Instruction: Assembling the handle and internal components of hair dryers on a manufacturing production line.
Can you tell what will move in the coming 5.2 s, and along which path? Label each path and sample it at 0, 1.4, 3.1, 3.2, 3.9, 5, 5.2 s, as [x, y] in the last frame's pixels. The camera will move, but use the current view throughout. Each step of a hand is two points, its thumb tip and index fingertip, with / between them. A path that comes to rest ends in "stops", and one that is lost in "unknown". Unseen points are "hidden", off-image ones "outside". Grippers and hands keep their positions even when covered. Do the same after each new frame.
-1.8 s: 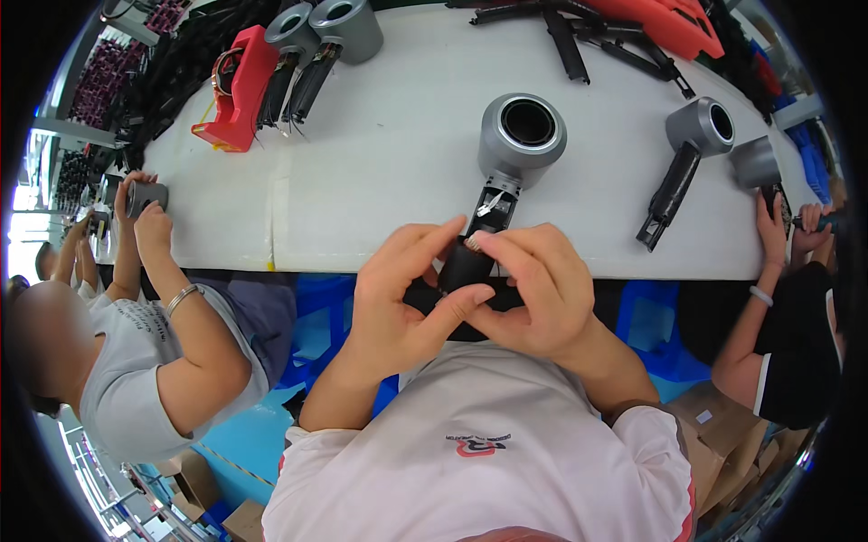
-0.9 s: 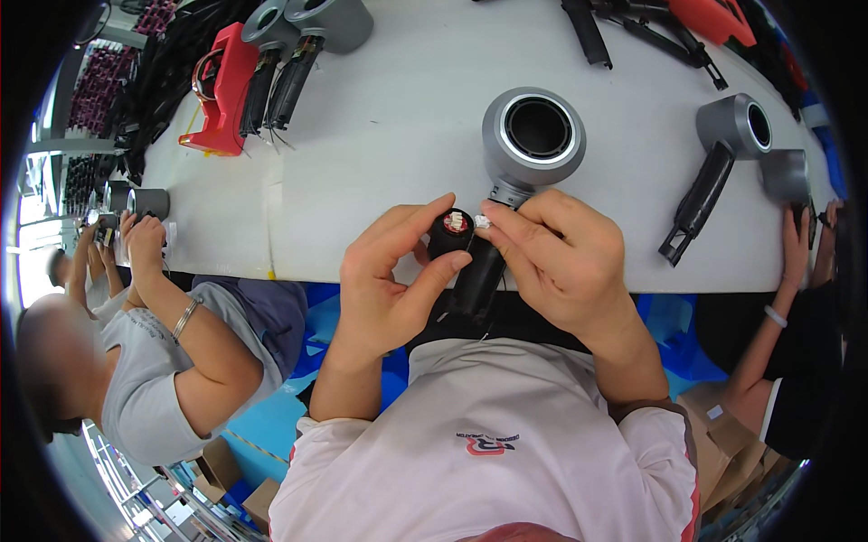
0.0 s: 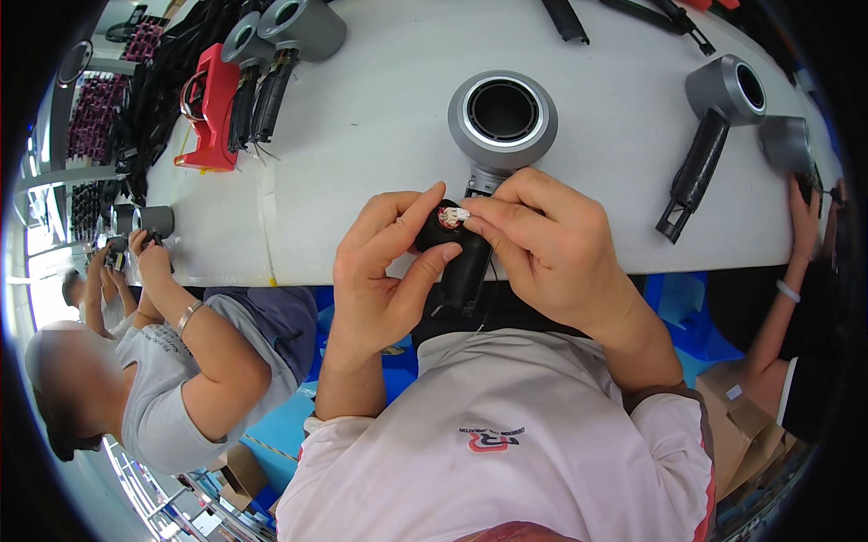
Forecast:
silver hair dryer with black handle: [494, 163] [498, 161] [509, 162] [500, 157] [420, 142] [448, 134] [450, 133]
black cylindrical motor: [442, 226] [460, 220] [515, 246] [510, 245] [450, 243] [483, 210] [488, 210]
left hand: [448, 248]/[443, 189] [454, 235]/[466, 182] [517, 261]/[533, 229] [509, 259]/[528, 223] [430, 254]/[469, 193] [481, 219]/[488, 181] [494, 220]/[492, 180]
right hand: [482, 222]/[474, 202] [488, 214]/[493, 203] [536, 285]/[528, 229] [537, 279]/[534, 224] [517, 280]/[512, 262] [543, 257]/[535, 260] [543, 248]/[535, 248]

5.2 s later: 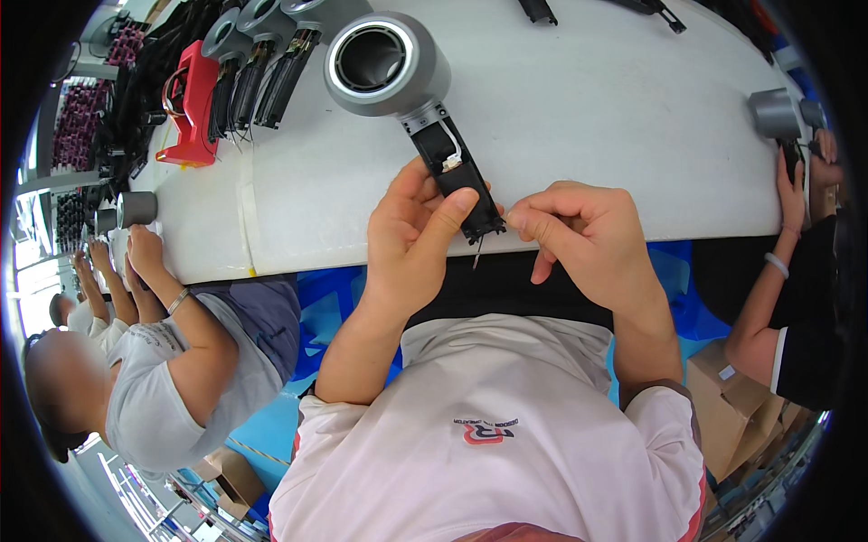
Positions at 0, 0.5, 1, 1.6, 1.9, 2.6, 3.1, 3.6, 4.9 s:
silver hair dryer with black handle: [418, 108] [407, 104] [406, 100] [420, 104] [424, 101] [431, 99] [439, 100] [446, 106] [434, 102]
black cylindrical motor: [460, 183] [457, 168] [458, 165] [463, 160] [473, 153] [482, 152] [487, 154] [491, 159] [469, 165]
left hand: [465, 191]/[463, 154] [463, 175]/[458, 150] [467, 173]/[452, 141] [464, 157]/[477, 158] [476, 154]/[484, 153] [494, 151]/[495, 148] [501, 160]/[499, 156] [507, 167]/[505, 160] [479, 166]/[488, 164]
right hand: [517, 218]/[510, 220] [518, 225]/[519, 216] [519, 212]/[516, 196] [528, 218]/[534, 200] [535, 234]/[526, 227] [503, 246]/[505, 234] [518, 228]/[528, 220] [524, 222]/[532, 214] [542, 218]/[548, 215]

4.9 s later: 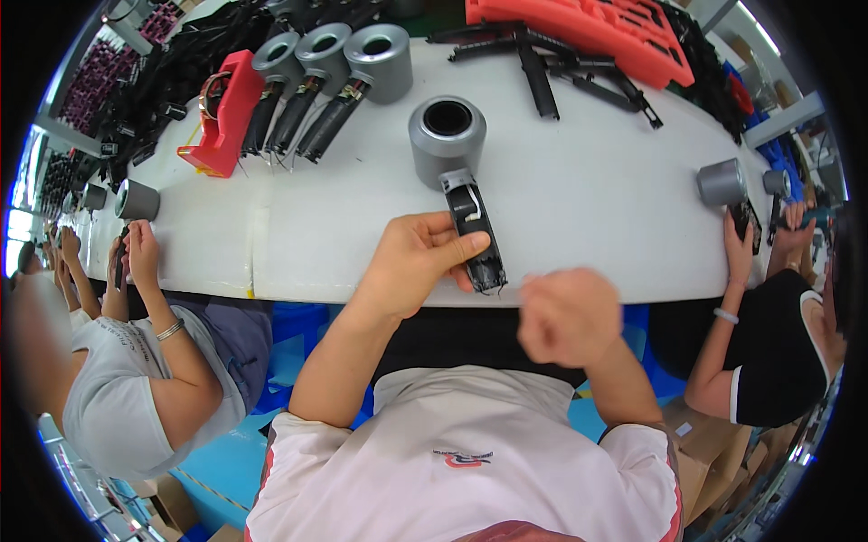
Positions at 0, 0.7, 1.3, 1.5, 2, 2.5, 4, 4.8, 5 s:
silver hair dryer with black handle: [456, 173] [461, 179] [460, 181] [465, 180] [467, 183] [466, 185] [465, 180] [475, 181] [476, 181]
black cylindrical motor: [476, 232] [482, 236] [481, 238] [485, 237] [489, 241] [483, 244] [480, 232] [492, 244] [492, 244]
black plastic handle cover: [537, 79] [574, 167] [571, 213] [571, 206] [541, 228] [547, 191] stops
left hand: [486, 233]/[489, 232] [493, 244]/[491, 232] [483, 243]/[484, 231] [490, 245]/[490, 235] [492, 253]/[495, 233] [490, 256]/[494, 239] [474, 231]/[495, 233] [484, 245]/[503, 237] [493, 256]/[504, 238]
right hand: [532, 280]/[538, 277] [565, 192]/[580, 158] [588, 215]/[561, 199] [580, 224]/[569, 196] [548, 245]/[552, 202] [502, 281]/[489, 230] [513, 266]/[487, 224] [517, 278]/[493, 229] [527, 269]/[498, 225]

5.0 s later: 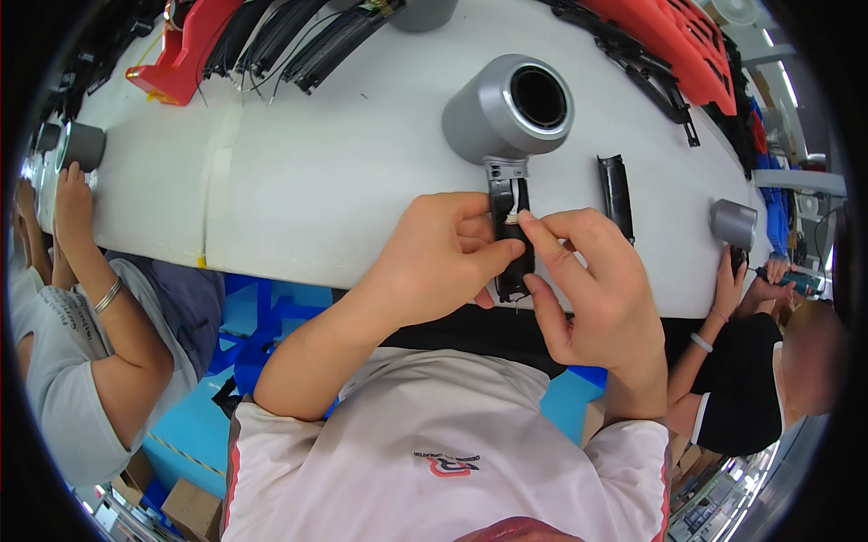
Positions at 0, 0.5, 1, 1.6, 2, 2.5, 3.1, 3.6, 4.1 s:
silver hair dryer with black handle: [507, 156] [480, 150] [476, 153] [494, 146] [502, 147] [502, 147] [491, 143] [380, 139] [365, 129]
black plastic handle cover: [616, 203] [619, 212] [607, 238] [517, 214] [509, 221] [509, 220] [514, 251] [464, 251] [448, 248]
left hand: [511, 250]/[521, 227] [497, 240]/[497, 217] [502, 237]/[495, 202] [502, 238]/[510, 204] [492, 238]/[519, 210] [496, 217]/[523, 217] [531, 231]/[516, 214] [440, 252]/[453, 151] [407, 248]/[437, 142]
right hand: [549, 274]/[532, 220] [606, 223]/[634, 206] [568, 249]/[597, 195] [512, 248]/[530, 187] [501, 262]/[530, 190] [504, 251]/[531, 190] [539, 232]/[517, 179] [479, 324]/[540, 269] [469, 351]/[556, 284]

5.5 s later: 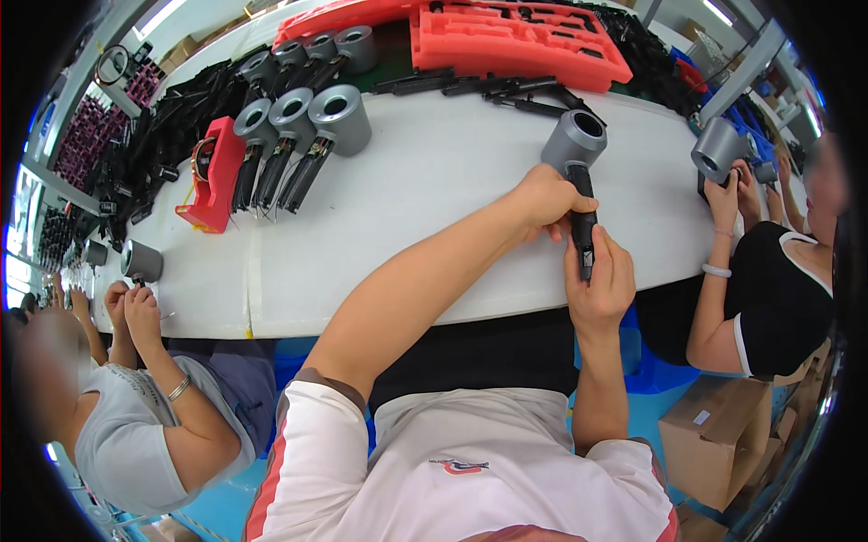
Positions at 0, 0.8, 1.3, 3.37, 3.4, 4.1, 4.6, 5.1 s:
silver hair dryer with black handle: [328, 138] [325, 136] [355, 132] [451, 220] [453, 220] [459, 213] stops
black cylindrical motor: hidden hidden hidden [425, 288] [425, 288] [411, 260] [398, 255] [421, 246]
left hand: [594, 205]/[583, 209] [388, 151]/[376, 134] [347, 160]/[337, 143] [419, 308]/[433, 257] [420, 307]/[436, 261] [427, 278]/[406, 234] [428, 260]/[399, 221] [425, 262]/[421, 217]
right hand: [579, 243]/[598, 229] [565, 239]/[594, 208] [545, 20]/[557, 13] [434, 312]/[433, 271] [431, 311]/[430, 271] [451, 258]/[445, 235] [455, 252]/[447, 236] [451, 244]/[446, 230]

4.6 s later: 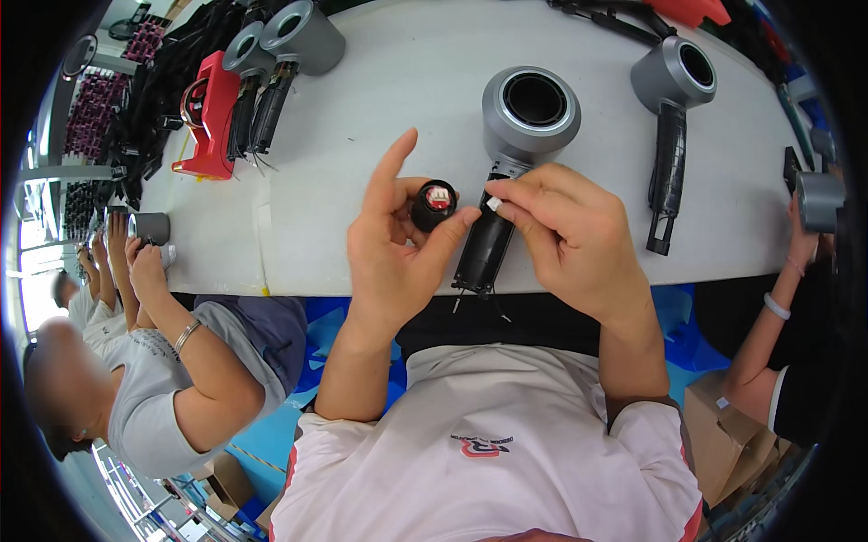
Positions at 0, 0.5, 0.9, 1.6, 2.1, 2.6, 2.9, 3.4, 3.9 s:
black cylindrical motor: [433, 206] [462, 197] [465, 199] [477, 198] [475, 200] [475, 197] [478, 195] [481, 193] [458, 184]
left hand: [471, 213]/[435, 160] [467, 216]/[463, 160] [473, 222]/[467, 161] [482, 217]/[478, 167] [480, 217]/[477, 165] [480, 215]/[477, 162] [474, 214]/[476, 160] [471, 206]/[484, 158] [458, 201]/[465, 153]
right hand: [508, 211]/[499, 189] [504, 199]/[498, 180] [504, 199]/[499, 180] [505, 200]/[502, 183] [497, 195]/[494, 179] [509, 196]/[510, 181] [505, 194]/[509, 184] [505, 191]/[505, 183] [488, 198]/[497, 186]

